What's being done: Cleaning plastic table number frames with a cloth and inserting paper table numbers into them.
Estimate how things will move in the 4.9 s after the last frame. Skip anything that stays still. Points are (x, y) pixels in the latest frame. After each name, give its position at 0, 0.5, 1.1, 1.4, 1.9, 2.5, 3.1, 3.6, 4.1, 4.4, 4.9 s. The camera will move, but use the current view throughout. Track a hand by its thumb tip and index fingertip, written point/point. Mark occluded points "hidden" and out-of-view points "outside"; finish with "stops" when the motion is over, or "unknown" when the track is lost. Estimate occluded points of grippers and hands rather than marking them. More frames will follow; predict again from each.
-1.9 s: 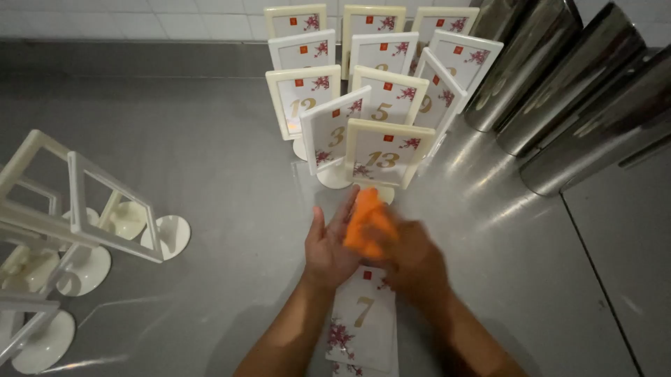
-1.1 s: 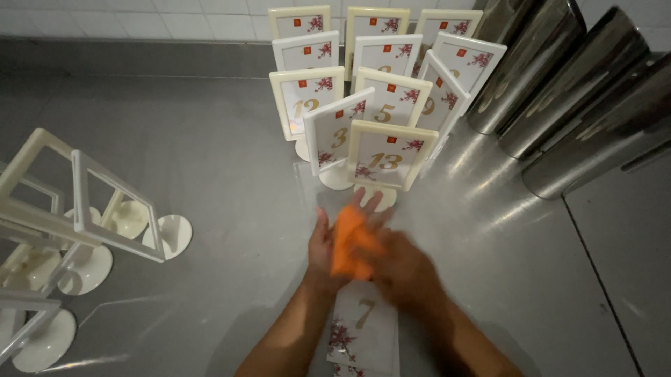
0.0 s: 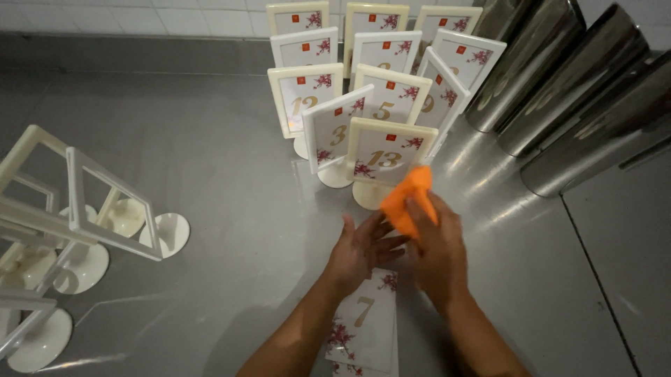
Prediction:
orange cloth: (409, 202) (390, 208) (347, 251) (407, 207) (452, 229) (452, 229) (439, 213) (344, 243) (344, 246) (367, 224) (377, 222)
clear plastic sheet: (369, 238) (361, 240) (340, 218) (343, 222) (354, 227) (362, 234) (360, 232) (364, 228) (361, 230) (360, 237) hidden
left hand: (342, 216)/(386, 213) (342, 208)/(387, 205) (303, 202)/(348, 181) (304, 203)/(350, 183) (335, 209)/(361, 189) (325, 212)/(376, 194) (321, 203)/(369, 189) (328, 210)/(370, 193) (328, 205)/(372, 189) (335, 210)/(383, 201) (343, 211)/(388, 204)
right hand: (415, 238)/(412, 200) (402, 245)/(395, 209) (371, 283)/(345, 258) (411, 239)/(408, 210) (404, 232)/(406, 218) (376, 265)/(377, 258) (430, 234)/(438, 208) (372, 287)/(348, 256) (367, 280)/(343, 257) (379, 257)/(364, 227) (389, 258)/(371, 225)

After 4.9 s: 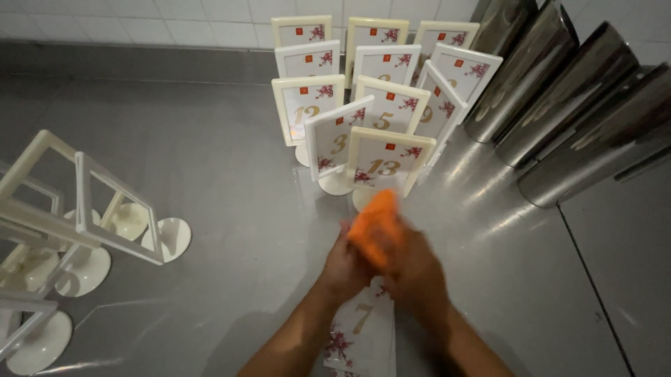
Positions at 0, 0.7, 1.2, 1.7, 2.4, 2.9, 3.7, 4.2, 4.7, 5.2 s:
orange cloth: (376, 228) (389, 219) (385, 222) (374, 226) (362, 235) (351, 249) (388, 219) (422, 205) (425, 232) (440, 244)
clear plastic sheet: hidden hidden hidden (359, 246) (353, 239) (348, 235) (352, 240) (370, 241) (369, 237) (419, 242)
left hand: (343, 217)/(387, 211) (353, 223)/(396, 221) (342, 219)/(391, 221) (336, 215)/(380, 208) (325, 214)/(363, 196) (311, 208)/(362, 192) (320, 209)/(375, 200) (368, 230)/(384, 215) (357, 235)/(375, 217) (386, 262)/(396, 234)
right hand: (387, 264)/(370, 230) (396, 249)/(386, 223) (397, 253)/(384, 221) (383, 258)/(366, 233) (376, 270)/(358, 237) (362, 281)/(348, 249) (400, 258)/(389, 223) (427, 243)/(420, 205) (425, 223)/(440, 192) (442, 239)/(454, 220)

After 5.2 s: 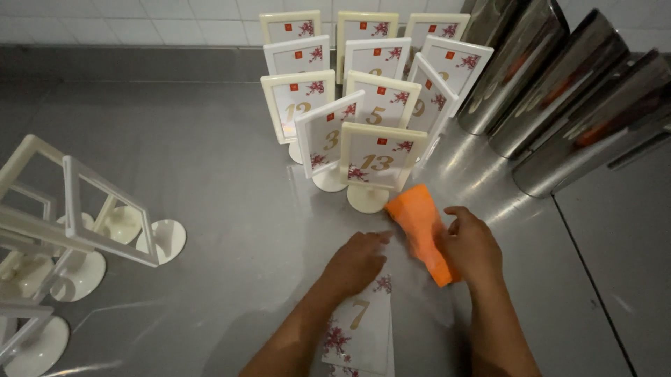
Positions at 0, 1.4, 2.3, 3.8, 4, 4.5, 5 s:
clear plastic sheet: (416, 237) hidden (434, 230) (483, 182) (482, 183) (471, 183) (468, 186)
cream frame stand for number 13: (379, 160) (381, 203) (367, 198) (362, 219) (361, 219) (366, 226) (366, 228)
paper number 13 card: (377, 162) (381, 201) (372, 184) (373, 208) (373, 208) (377, 218) (379, 221)
left hand: (383, 258)/(393, 230) (331, 212)/(333, 201) (330, 213)/(329, 196) (325, 224)/(328, 211) (325, 223)/(327, 209) (328, 229)/(331, 213) (331, 231)/(334, 216)
right hand: (439, 233)/(450, 214) (390, 223)/(387, 207) (421, 230)/(442, 190) (495, 194)/(510, 191) (492, 193)/(506, 188) (484, 197)/(490, 188) (488, 197)/(493, 189)

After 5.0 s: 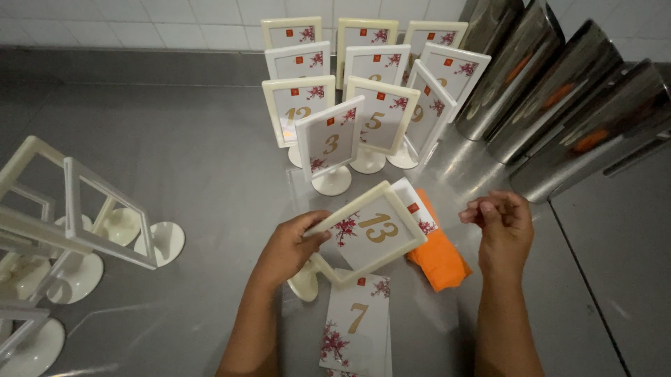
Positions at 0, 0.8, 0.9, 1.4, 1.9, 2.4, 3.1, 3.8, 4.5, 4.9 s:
orange cloth: (437, 248) (437, 248) (437, 248) (437, 248) (437, 248) (437, 248) (437, 248) (437, 248) (420, 224) (422, 226)
clear plastic sheet: (467, 192) (433, 202) (429, 204) (408, 214) (398, 196) (386, 189) (377, 202) (378, 165) hidden hidden
cream frame stand for number 13: (365, 232) (366, 230) (367, 230) (373, 230) (387, 211) (382, 201) (377, 202) (378, 165) (381, 158) (381, 158)
paper number 13 card: (379, 226) (380, 223) (381, 223) (388, 224) (395, 201) (384, 191) (375, 205) (377, 167) (380, 160) (380, 160)
empty white frame stand: (10, 334) (10, 334) (10, 334) (10, 334) (10, 334) (10, 334) (10, 334) (10, 334) (10, 334) outside
left hand: (330, 235)/(333, 220) (331, 235)/(334, 218) (332, 234)/(335, 216) (337, 236)/(340, 218) (345, 222)/(347, 207) (356, 206)/(363, 199) (353, 220)/(354, 210) (359, 213)/(338, 176) (131, 279)/(98, 270) (94, 298)/(67, 292)
right hand: (487, 202)/(491, 195) (446, 210)/(450, 191) (442, 210)/(451, 189) (433, 214)/(444, 193) (420, 218)/(418, 194) (395, 202)/(392, 190) (391, 225)/(391, 216) (403, 208)/(408, 174) (396, 252)/(402, 217) (405, 250)/(403, 223)

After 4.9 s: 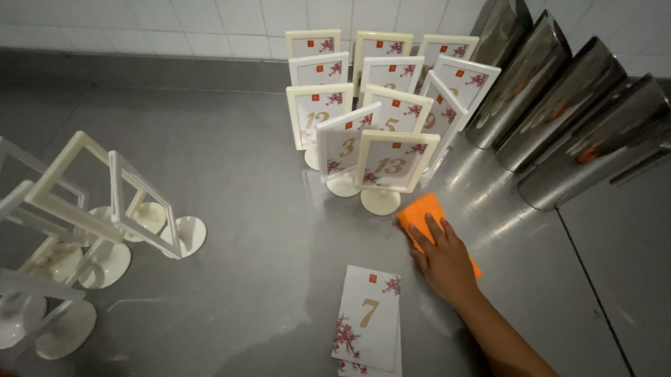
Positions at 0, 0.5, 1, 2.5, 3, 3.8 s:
orange cloth: (431, 226) (464, 257) (479, 277) (389, 273) (400, 274) (366, 296)
empty white frame stand: (31, 309) (66, 304) (367, 205) (363, 204) (366, 206) (372, 209)
left hand: (122, 285)/(98, 278) (92, 291)/(76, 286) (321, 195)/(321, 182) (319, 205)/(381, 201) (323, 211)/(384, 204) (330, 213)/(387, 204)
right hand: (413, 252)/(412, 226) (443, 276)/(447, 250) (414, 273)/(419, 232) (398, 295)/(391, 263) (397, 288)/(393, 268) (367, 307)/(363, 286)

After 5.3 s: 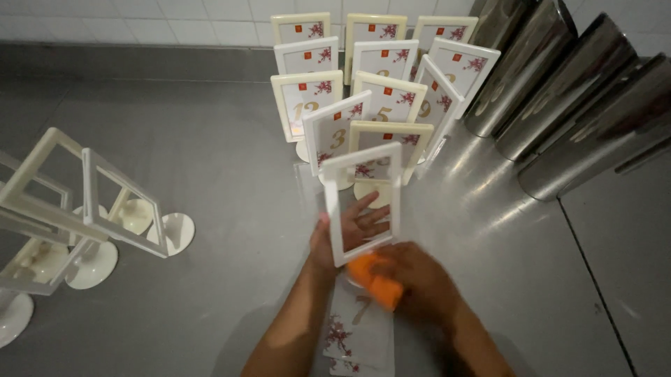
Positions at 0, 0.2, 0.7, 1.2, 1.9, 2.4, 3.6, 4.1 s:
orange cloth: (376, 280) (389, 271) (364, 292) (366, 276) (375, 264) (372, 263) (422, 200) (410, 238)
empty white frame stand: (364, 203) (356, 202) (371, 207) (377, 206) (367, 203) (364, 204) (377, 217) (368, 210)
left hand: (319, 212)/(378, 195) (311, 209)/(373, 193) (327, 214)/(383, 198) (331, 208)/(387, 198) (321, 208)/(373, 188) (319, 208)/(375, 192) (329, 206)/(393, 205) (321, 205)/(385, 197)
right hand: (382, 285)/(374, 265) (395, 277)/(389, 256) (376, 298)/(363, 279) (376, 283)/(362, 268) (386, 275)/(375, 258) (382, 277)/(369, 259) (429, 229)/(413, 196) (420, 250)/(404, 231)

